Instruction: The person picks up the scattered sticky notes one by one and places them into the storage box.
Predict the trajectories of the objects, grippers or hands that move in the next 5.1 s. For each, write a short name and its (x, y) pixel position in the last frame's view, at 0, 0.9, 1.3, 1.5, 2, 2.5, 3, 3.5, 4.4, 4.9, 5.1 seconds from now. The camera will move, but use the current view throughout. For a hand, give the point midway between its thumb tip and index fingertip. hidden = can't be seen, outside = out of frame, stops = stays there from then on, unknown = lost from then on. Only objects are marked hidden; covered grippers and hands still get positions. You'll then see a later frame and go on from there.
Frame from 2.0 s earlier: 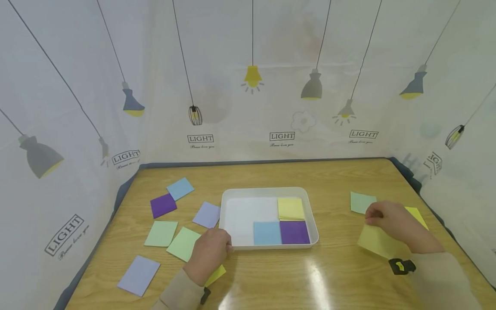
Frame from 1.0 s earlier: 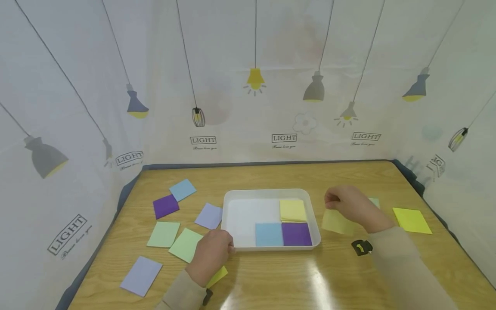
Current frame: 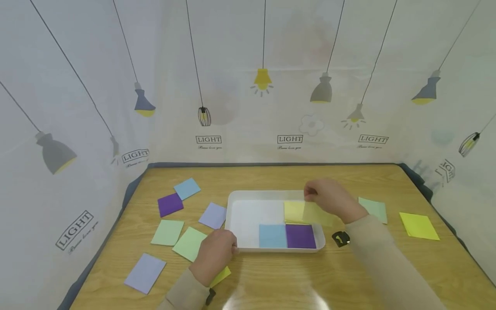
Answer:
pale yellow sticky note pad: (319, 214) (299, 213) stops
right hand: (304, 197) (288, 198) (286, 197) (285, 196) (285, 198) (285, 205) (287, 213) (287, 213) (295, 203) (306, 202) (313, 202)

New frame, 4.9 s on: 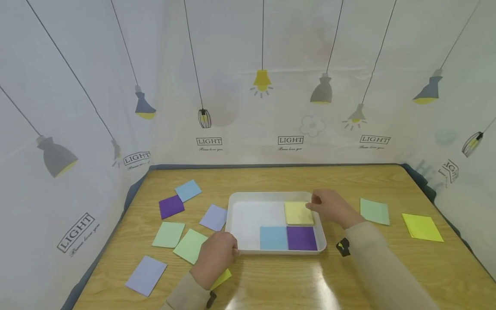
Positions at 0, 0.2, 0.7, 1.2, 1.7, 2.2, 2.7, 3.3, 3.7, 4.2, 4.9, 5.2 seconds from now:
light green sticky note pad: (374, 211) (374, 211) (374, 211) (374, 211) (374, 211) (374, 211) (374, 211) (370, 208) (362, 205) (356, 200) (339, 196) (333, 196)
right hand: (307, 203) (314, 203) (328, 205) (347, 208) (361, 212) (374, 214) (374, 217) (377, 206) (369, 199) (363, 196) (345, 190) (340, 189)

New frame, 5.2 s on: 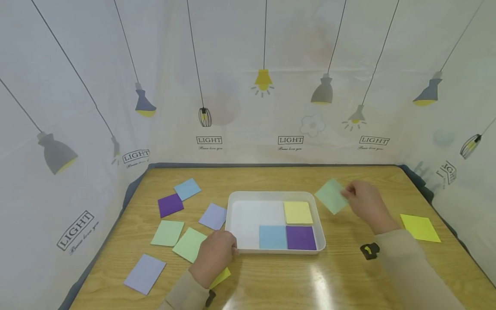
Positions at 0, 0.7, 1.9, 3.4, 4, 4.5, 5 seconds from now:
light green sticky note pad: (332, 196) (312, 203) (281, 214) (271, 214) stops
right hand: (339, 190) (318, 195) (284, 202) (273, 204) stops

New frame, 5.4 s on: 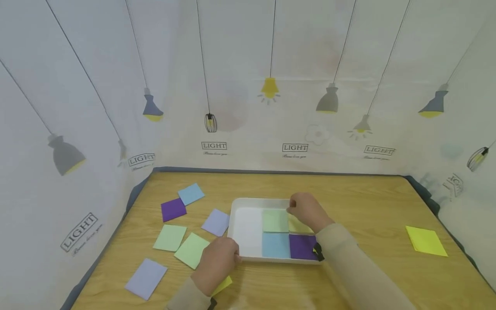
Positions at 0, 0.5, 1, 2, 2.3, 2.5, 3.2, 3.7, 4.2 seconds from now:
right hand: (287, 208) (294, 208) (312, 212) (345, 221) (355, 225) (362, 226) (391, 230) (411, 237) (422, 240)

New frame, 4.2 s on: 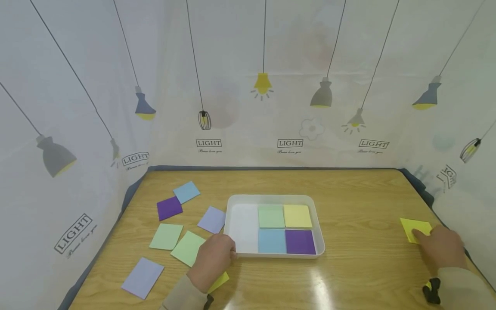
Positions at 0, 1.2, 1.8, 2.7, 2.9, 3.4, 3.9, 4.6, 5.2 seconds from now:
bright yellow sticky note pad: (419, 232) (420, 226) (417, 225) (383, 218) (375, 217) (359, 216) (338, 213) (301, 214) (273, 219)
right hand: (416, 233) (431, 224) (426, 218) (392, 210) (383, 208) (366, 207) (343, 204) (306, 203) (278, 208)

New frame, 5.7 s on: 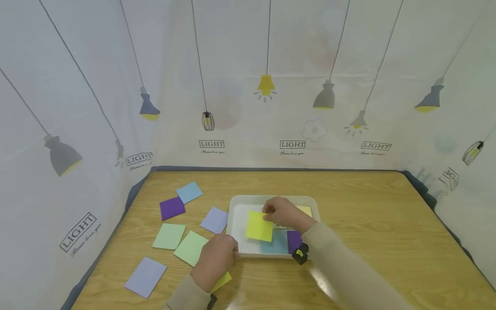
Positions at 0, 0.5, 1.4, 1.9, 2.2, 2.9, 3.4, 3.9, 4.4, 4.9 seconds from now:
bright yellow sticky note pad: (260, 226) (248, 236) (246, 240) stops
left hand: (239, 253) (240, 252) (240, 253) (239, 253) (240, 252) (239, 252) (239, 252) (240, 252) (240, 254) (230, 243)
right hand: (264, 215) (252, 222) (251, 226) (253, 222) (261, 220) (282, 223) (306, 240) (312, 253) stops

